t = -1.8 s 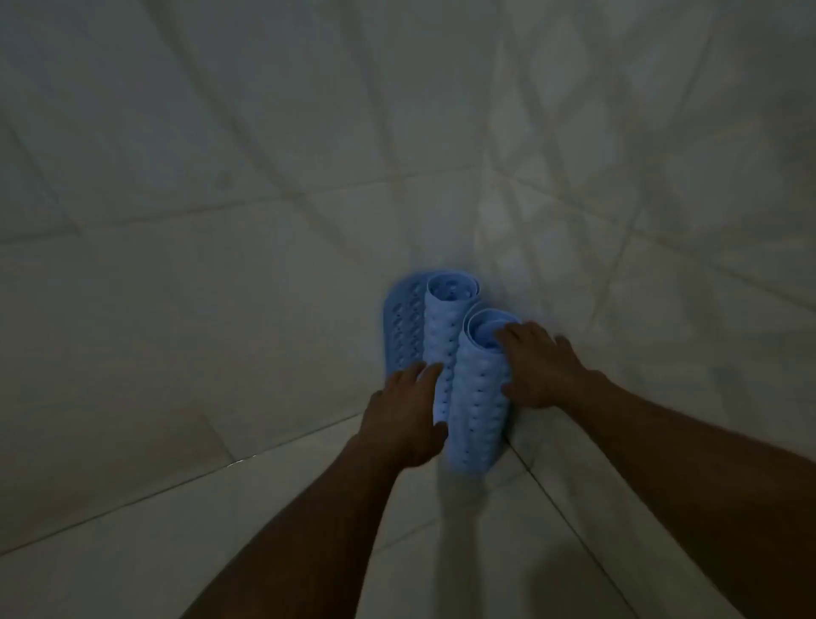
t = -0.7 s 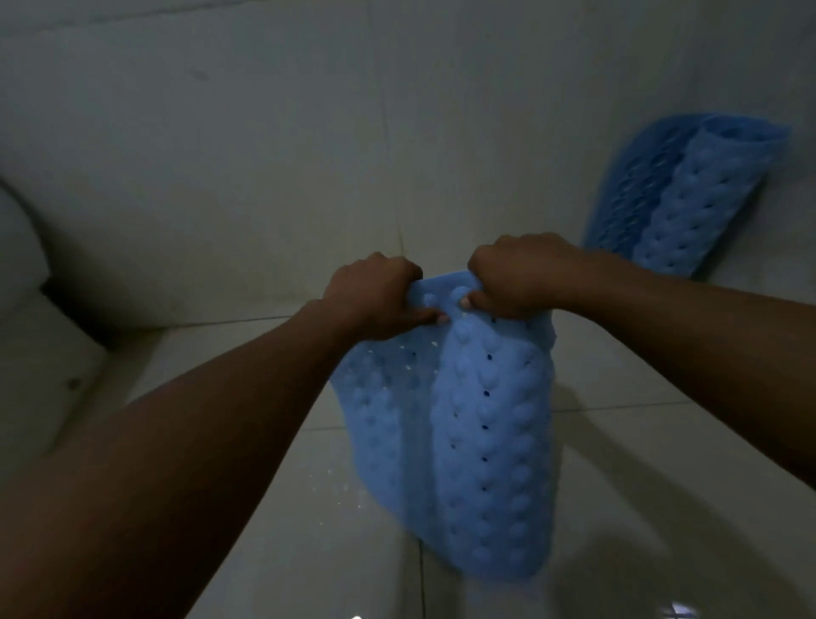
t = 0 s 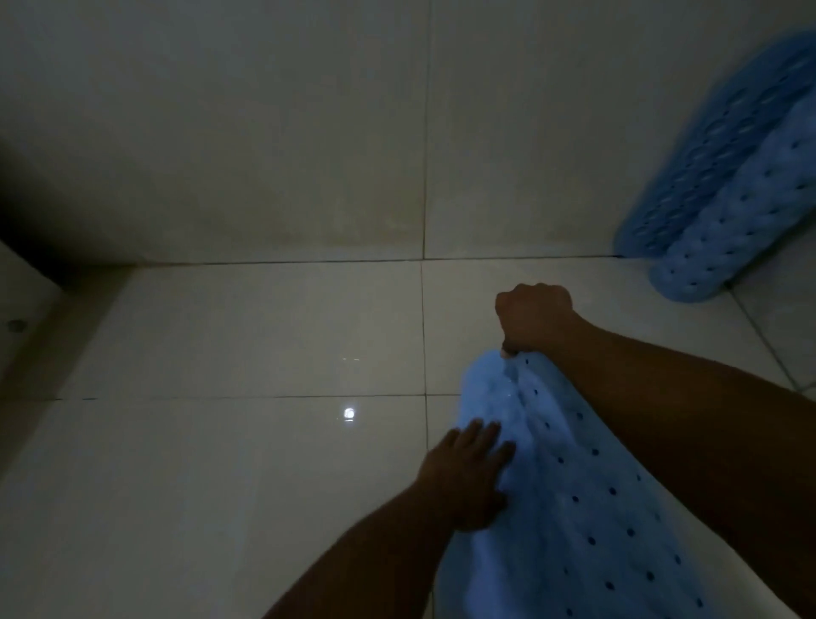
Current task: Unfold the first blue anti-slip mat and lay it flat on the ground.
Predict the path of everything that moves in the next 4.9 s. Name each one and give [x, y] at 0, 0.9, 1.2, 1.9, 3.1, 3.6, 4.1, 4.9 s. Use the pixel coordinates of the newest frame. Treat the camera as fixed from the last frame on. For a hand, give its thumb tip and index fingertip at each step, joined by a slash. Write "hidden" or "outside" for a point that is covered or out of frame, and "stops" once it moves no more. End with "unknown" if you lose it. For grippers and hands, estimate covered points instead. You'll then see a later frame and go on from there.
blue anti-slip mat: [555, 510] [480, 456] [454, 465] [461, 451] [497, 445] [494, 445] [492, 438] [492, 438]
left hand: [508, 497]/[510, 433] [464, 431]/[426, 386] [437, 458]/[409, 409] [413, 445]/[384, 399] [447, 442]/[396, 383] [433, 450]/[389, 403] [429, 451]/[390, 406] [491, 378]/[464, 337]
right hand: [504, 356]/[511, 321] [509, 373]/[548, 383] [541, 381]/[526, 403] [562, 381]/[593, 398] [604, 433]/[639, 412] [568, 458]/[592, 420] [553, 424]/[578, 389] [556, 371]/[577, 341]

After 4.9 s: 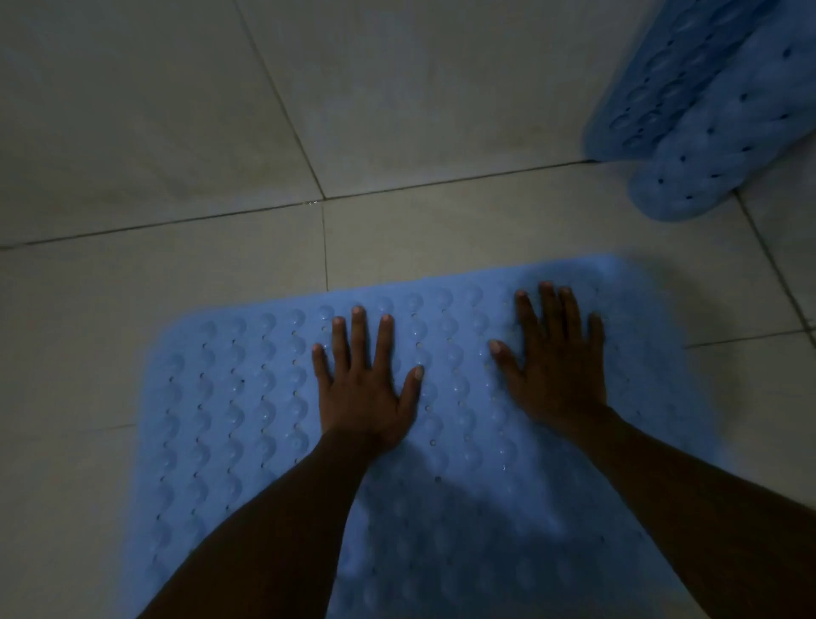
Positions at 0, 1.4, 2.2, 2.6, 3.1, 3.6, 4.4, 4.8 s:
left hand: [416, 365]/[380, 312] [255, 417]/[221, 368] [374, 500]/[347, 437] [397, 501]/[360, 435] [515, 466]/[488, 399] [540, 448]/[512, 386] [542, 454]/[515, 387] [412, 520]/[393, 447]
right hand: [502, 341]/[530, 296] [285, 394]/[302, 338] [407, 465]/[422, 408] [420, 483]/[439, 412] [577, 459]/[597, 401] [581, 437]/[607, 386] [578, 437]/[602, 384] [477, 502]/[495, 454]

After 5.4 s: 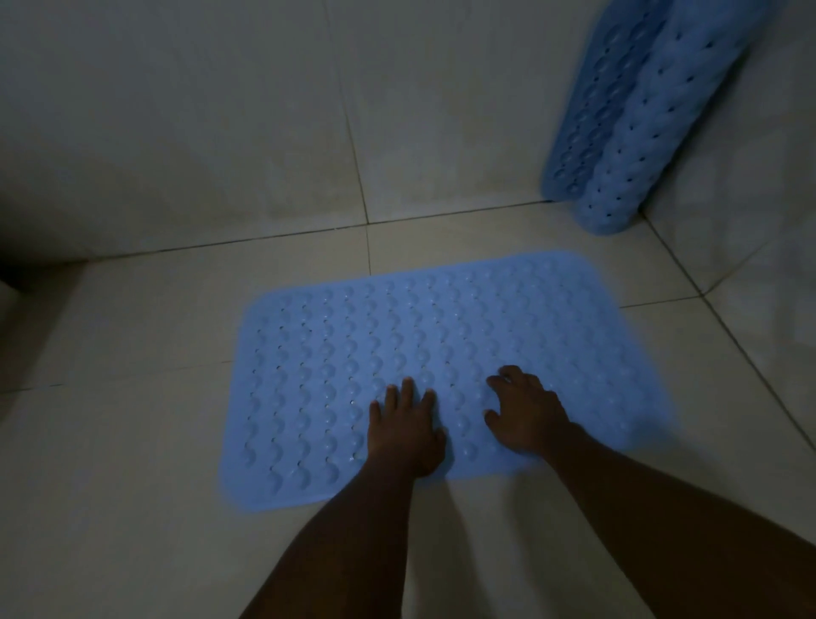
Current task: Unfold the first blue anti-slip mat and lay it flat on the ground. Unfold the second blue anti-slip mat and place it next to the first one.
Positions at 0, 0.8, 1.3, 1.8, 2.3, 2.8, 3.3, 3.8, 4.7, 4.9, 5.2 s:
blue anti-slip mat: [644, 100] [644, 100] [641, 114] [626, 137] [625, 184] [514, 316] [477, 316] [484, 323] [484, 351] [469, 361] [469, 384]
left hand: [442, 426]/[428, 385] [534, 205]/[526, 131] [648, 84]/outside [664, 76]/outside [682, 65]/[664, 46] [471, 160]/[440, 146] [448, 170]/[437, 131] [480, 207]/[492, 154] [430, 355]/[382, 288] [425, 410]/[372, 332] [402, 516]/[330, 462]
right hand: [484, 410]/[489, 377] [629, 178]/[647, 120] [744, 9]/outside [692, 70]/[710, 10] [714, 73]/[722, 46] [483, 160]/[495, 132] [462, 179]/[478, 164] [499, 204]/[508, 190] [492, 340]/[537, 293] [508, 389]/[519, 328] [530, 465]/[576, 349]

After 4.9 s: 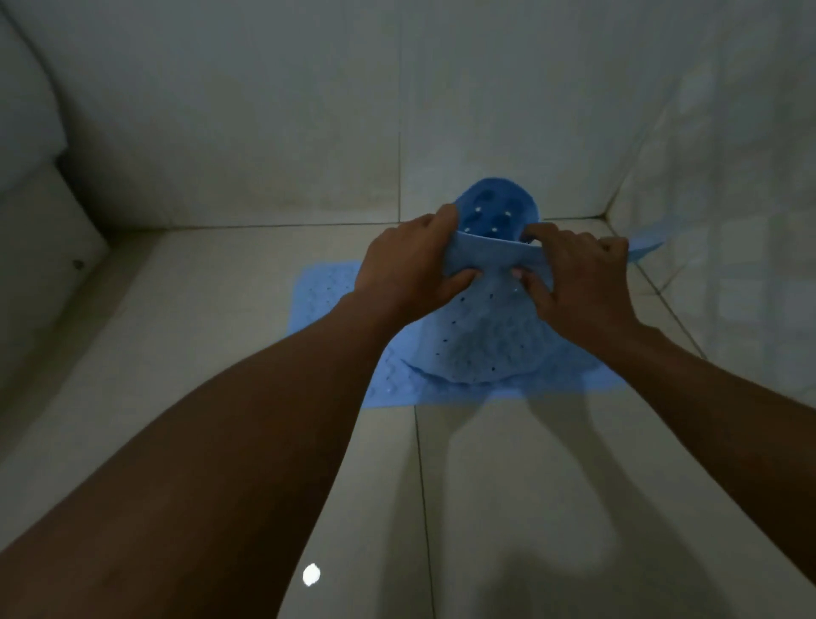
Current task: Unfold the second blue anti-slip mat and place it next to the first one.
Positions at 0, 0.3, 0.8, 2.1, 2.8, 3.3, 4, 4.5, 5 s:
blue anti-slip mat: [485, 306] [517, 335] [566, 491] [510, 550] [497, 554] [502, 552] [504, 545] [497, 535] [497, 535]
left hand: [478, 269]/[451, 224] [470, 303]/[431, 278] [475, 347]/[410, 348] [470, 513]/[416, 455] [446, 514]/[407, 458] [447, 513]/[408, 454] [451, 513]/[413, 453] [403, 469]/[370, 427] [360, 457]/[336, 419]
right hand: [523, 270]/[531, 237] [537, 290]/[563, 235] [528, 342]/[536, 301] [551, 482]/[573, 447] [521, 480]/[561, 442] [525, 481]/[564, 445] [527, 478]/[567, 445] [472, 458]/[486, 419] [394, 454]/[406, 414]

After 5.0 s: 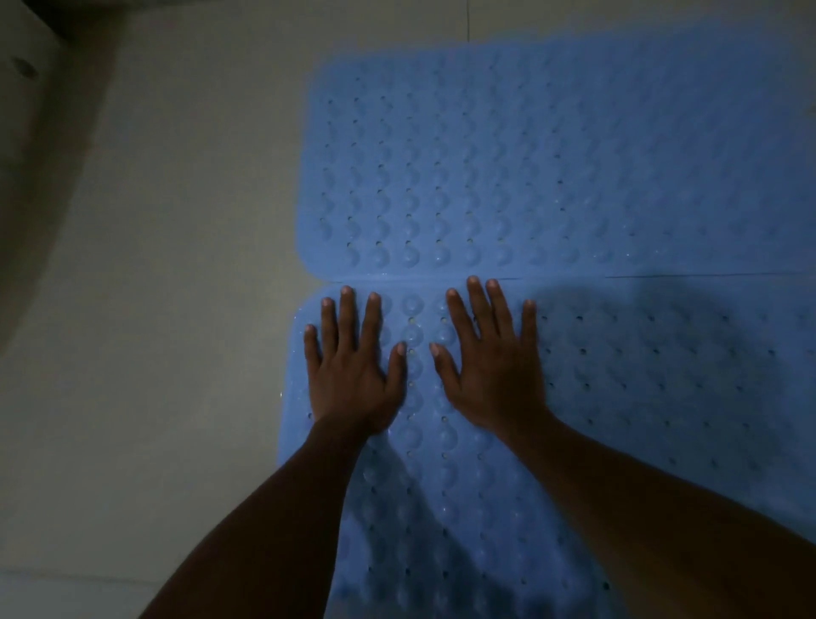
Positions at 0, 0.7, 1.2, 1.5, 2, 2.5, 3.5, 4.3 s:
left hand: [398, 343]/[367, 295] [399, 344]/[366, 292] [429, 344]/[398, 290] [511, 353]/[484, 295] [656, 331]/[637, 276] [654, 335]/[635, 275] [664, 450]/[637, 382] [675, 510]/[649, 436]
right hand: [441, 345]/[460, 294] [441, 343]/[458, 289] [488, 348]/[505, 300] [632, 340]/[654, 304] [725, 329]/[778, 295] [725, 326]/[778, 295] [719, 426]/[757, 390] [727, 491]/[782, 458]

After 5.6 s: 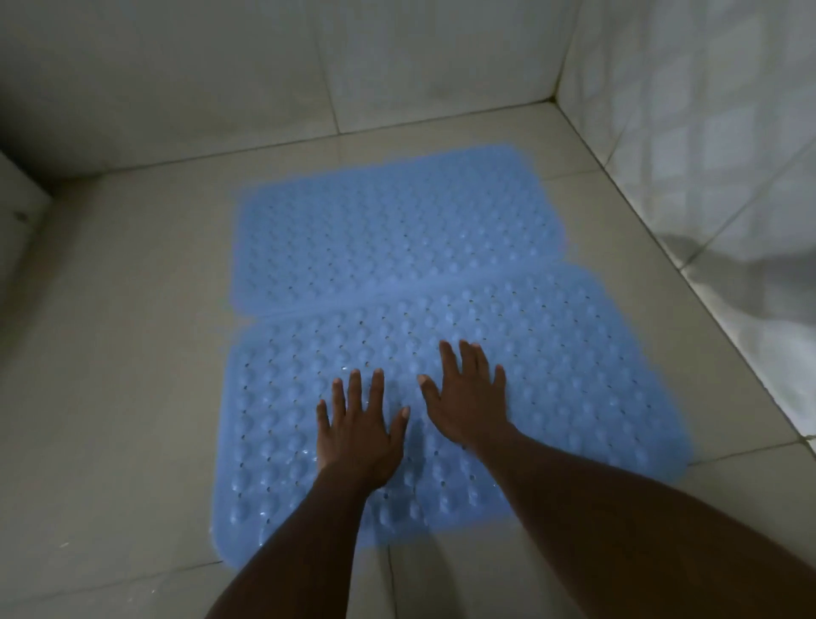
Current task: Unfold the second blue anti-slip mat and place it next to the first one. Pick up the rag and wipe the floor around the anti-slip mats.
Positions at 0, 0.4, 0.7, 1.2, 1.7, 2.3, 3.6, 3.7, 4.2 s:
left hand: [403, 405]/[374, 367] [338, 426]/[310, 392] [318, 434]/[291, 402] [324, 450]/[292, 416] [326, 450]/[293, 414] [342, 324]/[310, 274] unknown
right hand: [425, 374]/[447, 339] [371, 390]/[392, 353] [360, 410]/[381, 375] [362, 417]/[382, 377] [363, 418]/[382, 377] [421, 286]/[427, 249] unknown

